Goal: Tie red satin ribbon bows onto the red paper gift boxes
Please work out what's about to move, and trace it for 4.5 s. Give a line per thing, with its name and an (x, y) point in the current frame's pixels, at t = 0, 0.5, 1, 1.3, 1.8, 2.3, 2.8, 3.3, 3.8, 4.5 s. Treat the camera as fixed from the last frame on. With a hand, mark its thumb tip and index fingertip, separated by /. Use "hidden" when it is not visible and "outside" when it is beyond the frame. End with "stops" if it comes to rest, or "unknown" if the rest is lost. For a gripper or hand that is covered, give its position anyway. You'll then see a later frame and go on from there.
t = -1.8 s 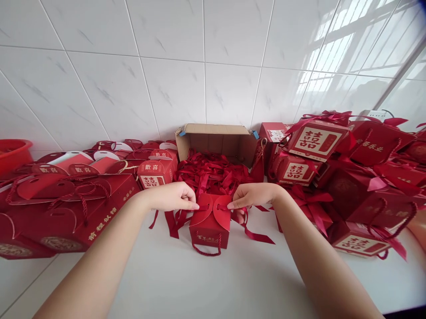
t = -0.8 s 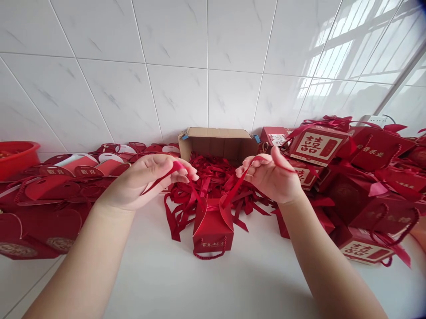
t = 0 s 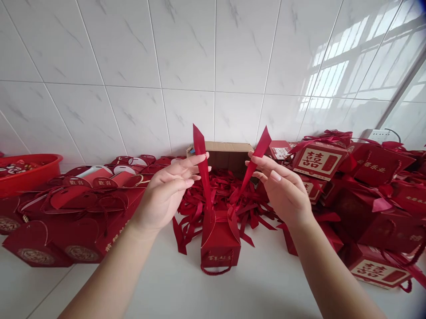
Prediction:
red paper gift box with rope handle: (220, 241) (228, 244) (228, 247) (230, 243) (229, 244) (228, 245) (230, 249) (230, 258) (230, 254) (230, 252)
red satin ribbon: (240, 193) (247, 198) (248, 202) (248, 201) (234, 181) (225, 198) (224, 197) (227, 197) (231, 215) (230, 224)
left hand: (193, 179)/(203, 156) (191, 176)/(200, 157) (201, 177)/(203, 161) (203, 174)/(199, 158) (224, 188)/(221, 182) (230, 193)/(225, 190) (221, 181)/(224, 185) (215, 178)/(223, 176) (180, 205)/(169, 180) (210, 229)/(202, 218)
right hand: (270, 173)/(257, 159) (289, 168)/(272, 157) (279, 166)/(268, 160) (271, 169)/(267, 158) (245, 184)/(244, 165) (233, 198)/(227, 196) (242, 193)/(227, 196) (242, 192)/(226, 193) (283, 209)/(290, 224) (261, 224)/(256, 215)

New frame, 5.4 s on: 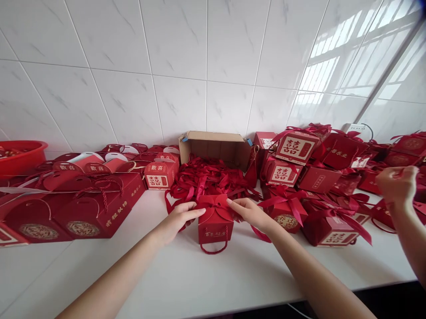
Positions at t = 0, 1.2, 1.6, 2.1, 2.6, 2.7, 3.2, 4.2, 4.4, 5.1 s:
red paper gift box with rope handle: (215, 221) (214, 232) (215, 237) (216, 237) (216, 236) (216, 238) (211, 237) (212, 237) (212, 238) (210, 250)
red satin ribbon: (216, 202) (220, 217) (226, 201) (218, 202) (214, 208) (209, 212) (211, 204) (211, 212) (210, 209) (212, 230)
left hand: (207, 209)/(207, 211) (199, 219)/(189, 221) (222, 205)/(217, 199) (214, 205)/(210, 201) (201, 217)/(189, 232) (200, 214)/(189, 231) (213, 177)/(215, 191) (210, 212)/(206, 214) (212, 209)/(206, 209) (210, 219)/(209, 220)
right hand: (227, 200)/(236, 216) (243, 207)/(243, 215) (234, 206)/(231, 202) (219, 207)/(219, 210) (217, 210)/(217, 213) (217, 212)/(216, 214) (211, 212)/(215, 226) (214, 215)/(211, 220) (212, 214)/(207, 224) (224, 225)/(218, 222)

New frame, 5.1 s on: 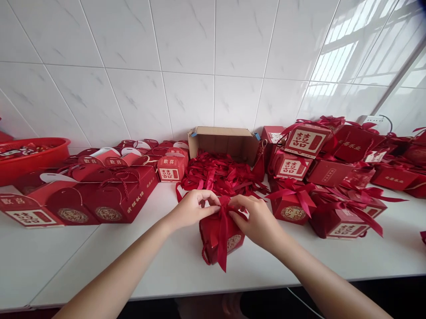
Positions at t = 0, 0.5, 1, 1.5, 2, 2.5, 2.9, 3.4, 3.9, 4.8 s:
red paper gift box with rope handle: (221, 235) (224, 243) (224, 243) (224, 244) (226, 244) (231, 246) (228, 246) (232, 247) stops
red satin ribbon: (223, 217) (223, 220) (220, 223) (222, 221) (217, 225) (223, 230) (223, 233) (224, 231) (227, 228) (227, 230)
left hand: (220, 207)/(219, 209) (221, 212)/(222, 211) (222, 212)/(223, 212) (226, 209)/(224, 209) (224, 207)/(221, 208) (224, 219)/(219, 220) (225, 233)/(220, 228) (231, 217)/(220, 221) (238, 220)/(232, 225) (237, 232)/(219, 228)
right hand: (234, 214)/(228, 211) (230, 216)/(227, 211) (244, 223)/(218, 215) (247, 223)/(221, 216) (241, 225)/(220, 229) (244, 226)/(222, 237) (242, 226)/(221, 236) (244, 229)/(224, 238) (247, 222)/(240, 225) (255, 222)/(253, 225)

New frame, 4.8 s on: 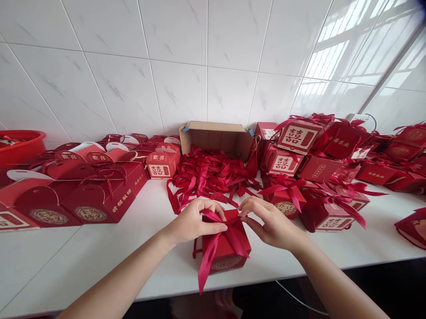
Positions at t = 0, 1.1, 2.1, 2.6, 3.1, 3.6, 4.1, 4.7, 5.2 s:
red paper gift box with rope handle: (225, 244) (224, 244) (225, 243) (225, 244) (224, 243) (223, 244) (223, 243) (223, 242) (297, 215)
red satin ribbon: (218, 228) (218, 227) (218, 228) (218, 229) (217, 229) (221, 225) (221, 225) (221, 225) (300, 201)
left hand: (228, 229)/(210, 225) (231, 223)/(226, 225) (231, 223)/(223, 225) (230, 227)/(206, 225) (230, 226)/(213, 228) (229, 228)/(221, 217) (226, 227)/(216, 223) (226, 225)/(211, 221) (228, 227)/(224, 208)
right hand: (247, 218)/(244, 221) (238, 213)/(244, 222) (241, 208)/(247, 220) (243, 209)/(248, 220) (243, 210)/(249, 221) (241, 240)/(236, 238) (244, 239)/(242, 237) (248, 240)/(247, 240) unknown

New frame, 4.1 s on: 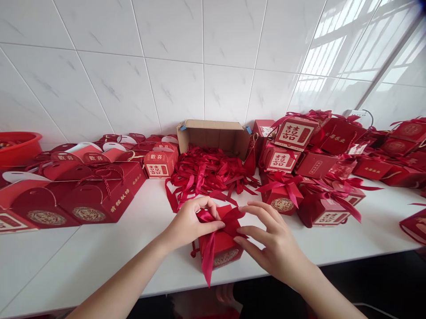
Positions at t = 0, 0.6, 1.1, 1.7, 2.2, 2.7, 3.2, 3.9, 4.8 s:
red paper gift box with rope handle: (220, 239) (221, 238) (292, 210) (393, 171) (362, 173) stops
red satin ribbon: (218, 222) (218, 222) (294, 197) (405, 160) (371, 158) stops
red paper gift box with rope handle: (109, 194) (109, 194) (109, 194) (109, 194) (109, 194) (109, 194) (117, 216) (196, 221) (206, 220)
red paper gift box with rope handle: (57, 199) (57, 199) hidden hidden hidden (53, 197) (73, 203) (167, 192) (154, 198)
left hand: (223, 223)/(214, 220) (223, 222)/(209, 219) (225, 223)/(221, 205) (199, 225)/(194, 216) (190, 226)/(186, 212) (115, 188)/(79, 180) (109, 217)/(103, 197) (192, 230)/(186, 199) (203, 237)/(201, 208)

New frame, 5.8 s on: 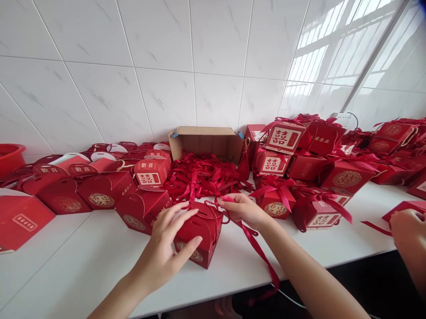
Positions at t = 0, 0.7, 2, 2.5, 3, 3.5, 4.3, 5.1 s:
red paper gift box with rope handle: (198, 235) (203, 236) (200, 240) (200, 239) (199, 237) (196, 240) (195, 245) (202, 244)
red satin ribbon: (254, 244) (267, 246) (245, 257) (236, 253) (215, 225) (214, 237) (213, 257) (219, 236)
left hand: (193, 233)/(195, 209) (191, 220)/(202, 205) (203, 214)/(207, 219) (204, 212)/(208, 218) (193, 191)/(195, 194) (179, 234)/(178, 224) (174, 230)/(171, 227) (170, 241)/(170, 225)
right hand: (219, 203)/(228, 211) (238, 197)/(247, 215) (212, 208)/(215, 212) (211, 210)/(207, 200) (201, 197)/(205, 206) unknown

